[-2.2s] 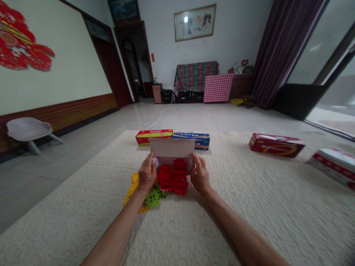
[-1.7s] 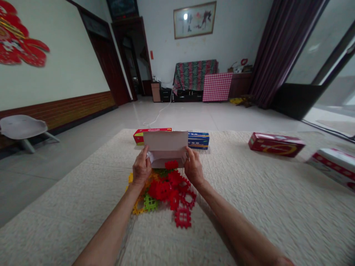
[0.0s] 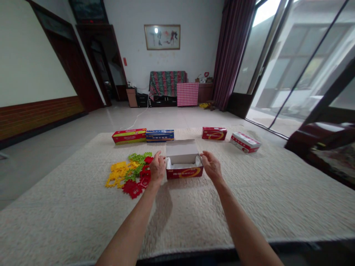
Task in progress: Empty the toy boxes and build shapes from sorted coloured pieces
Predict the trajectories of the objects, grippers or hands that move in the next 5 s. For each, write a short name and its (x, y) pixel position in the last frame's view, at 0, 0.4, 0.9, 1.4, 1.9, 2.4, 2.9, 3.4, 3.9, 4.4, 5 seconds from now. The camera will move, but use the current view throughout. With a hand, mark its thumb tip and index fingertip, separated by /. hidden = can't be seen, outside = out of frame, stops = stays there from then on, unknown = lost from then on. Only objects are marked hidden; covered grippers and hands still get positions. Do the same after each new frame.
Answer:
dark red cardboard box: (184, 166) (183, 165) (182, 163) (182, 163) (182, 164) (182, 164) (182, 163) (180, 160) stops
left hand: (161, 157)/(162, 151) (167, 163)/(166, 154) (166, 160)/(165, 150) (165, 160)/(163, 150) (166, 158)/(163, 151) (164, 162)/(164, 153) (166, 162)/(168, 158) (165, 162)/(168, 158) (166, 163)/(168, 160) (167, 164)/(170, 160) (169, 163)/(171, 160)
right hand: (203, 156)/(201, 153) (199, 159)/(199, 151) (195, 159)/(196, 147) (196, 158)/(195, 148) (194, 158)/(195, 150) (193, 156)/(195, 151) (193, 160)/(195, 154) (192, 159)/(193, 153) (192, 159)/(193, 156) stops

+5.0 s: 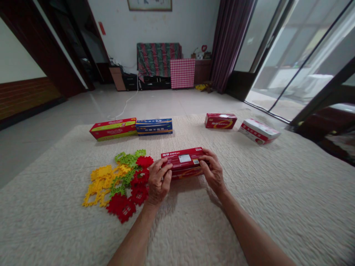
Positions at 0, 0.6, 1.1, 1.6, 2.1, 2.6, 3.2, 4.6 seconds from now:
dark red cardboard box: (184, 163) (183, 163) (185, 163) (196, 146) (194, 130) (192, 124) stops
blue cardboard box: (155, 127) (155, 127) (155, 127) (155, 127) (155, 127) (155, 127) (155, 126) (177, 156)
left hand: (169, 171)/(173, 166) (169, 173)/(173, 168) (168, 173)/(163, 160) (179, 155)/(179, 147) (181, 135)/(180, 130) (179, 130)/(178, 129) (158, 126)/(159, 126) (183, 167)/(183, 169)
right hand: (202, 161)/(199, 160) (198, 167)/(197, 162) (201, 165)/(209, 152) (193, 157)/(213, 143) (191, 137)/(206, 126) (194, 130)/(203, 123) (184, 133)/(183, 132) (194, 166)/(190, 166)

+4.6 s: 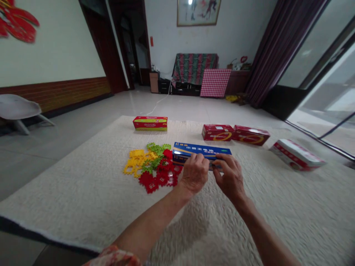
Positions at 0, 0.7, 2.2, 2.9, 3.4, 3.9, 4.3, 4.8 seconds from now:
blue cardboard box: (201, 155) (208, 179) (192, 153) (192, 154) (191, 154) (191, 152) stops
left hand: (206, 164)/(205, 166) (213, 189)/(212, 190) (186, 151)/(189, 150) (181, 155)/(181, 147) (180, 150)/(181, 147) (172, 140)/(168, 137) (178, 145)/(175, 140) (173, 142)/(171, 140)
right hand: (215, 166)/(213, 165) (225, 192)/(221, 190) (204, 158)/(202, 158) (205, 154)/(201, 148) (205, 148)/(202, 149) (212, 139)/(215, 136) (205, 144)/(210, 136) (218, 143)/(219, 138)

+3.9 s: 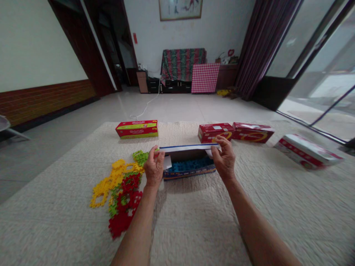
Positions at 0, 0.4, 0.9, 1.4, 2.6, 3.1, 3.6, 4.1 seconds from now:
blue cardboard box: (189, 163) (189, 160) (189, 159) (189, 161) (188, 158) (181, 157) (181, 158) (176, 159)
blue plastic building pieces: (190, 165) (190, 165) (190, 165) (190, 165) (187, 161) (181, 161) (180, 164) (174, 161)
left hand: (163, 151)/(158, 147) (171, 157)/(167, 150) (164, 154)/(162, 150) (159, 155)/(161, 155) (160, 159)/(168, 152) (152, 159)/(159, 149) (152, 161)/(160, 149) (145, 156)/(153, 144)
right hand: (213, 146)/(216, 142) (205, 151)/(209, 140) (220, 148)/(220, 141) (215, 152)/(214, 152) (213, 154)/(207, 152) (207, 157)/(203, 150) (208, 161)/(203, 147) (204, 158)/(200, 146)

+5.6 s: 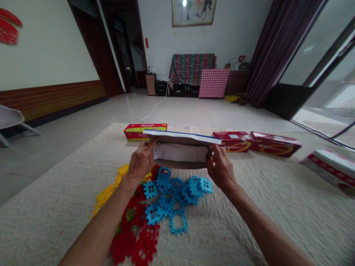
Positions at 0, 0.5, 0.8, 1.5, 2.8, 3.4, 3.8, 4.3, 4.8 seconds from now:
blue cardboard box: (182, 150) (226, 197) (239, 220) (248, 239) (244, 241) (242, 239) (241, 238) (235, 233) (236, 232)
left hand: (151, 149)/(158, 137) (178, 191)/(190, 176) (193, 208)/(198, 194) (173, 210)/(178, 189) (193, 212)/(190, 206) (193, 219)/(197, 214) (194, 219)/(196, 219) (191, 213)/(194, 207) (191, 215)/(195, 209)
right hand: (212, 157)/(208, 144) (279, 206)/(263, 176) (296, 229)/(279, 198) (322, 233)/(309, 206) (297, 229)/(289, 221) (292, 233)/(282, 226) (291, 236)/(278, 228) (276, 233)/(268, 225) (268, 234)/(263, 219)

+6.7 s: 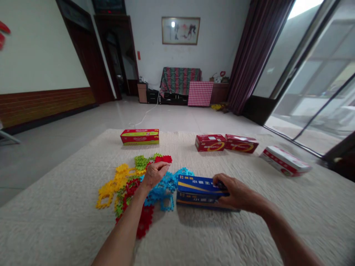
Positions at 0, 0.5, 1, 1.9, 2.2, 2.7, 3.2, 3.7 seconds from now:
blue cardboard box: (206, 192) (176, 140) (179, 140) stops
red and lime-green box: (140, 137) (140, 137) (140, 137) (141, 136) (137, 135) (153, 164) (221, 196) (216, 191)
left hand: (168, 166)/(171, 167) (153, 154)/(155, 155) (155, 155)/(158, 156) (129, 140)/(125, 133) (121, 140)/(120, 134) (128, 168)/(127, 161) (187, 198)/(189, 189) (186, 193)/(189, 188)
right hand: (223, 198)/(215, 186) (184, 142)/(182, 135) (184, 141)/(181, 138) (156, 141)/(156, 134) (153, 139)/(153, 133) (179, 167)/(179, 156) (255, 210)/(255, 194) (244, 203)/(244, 193)

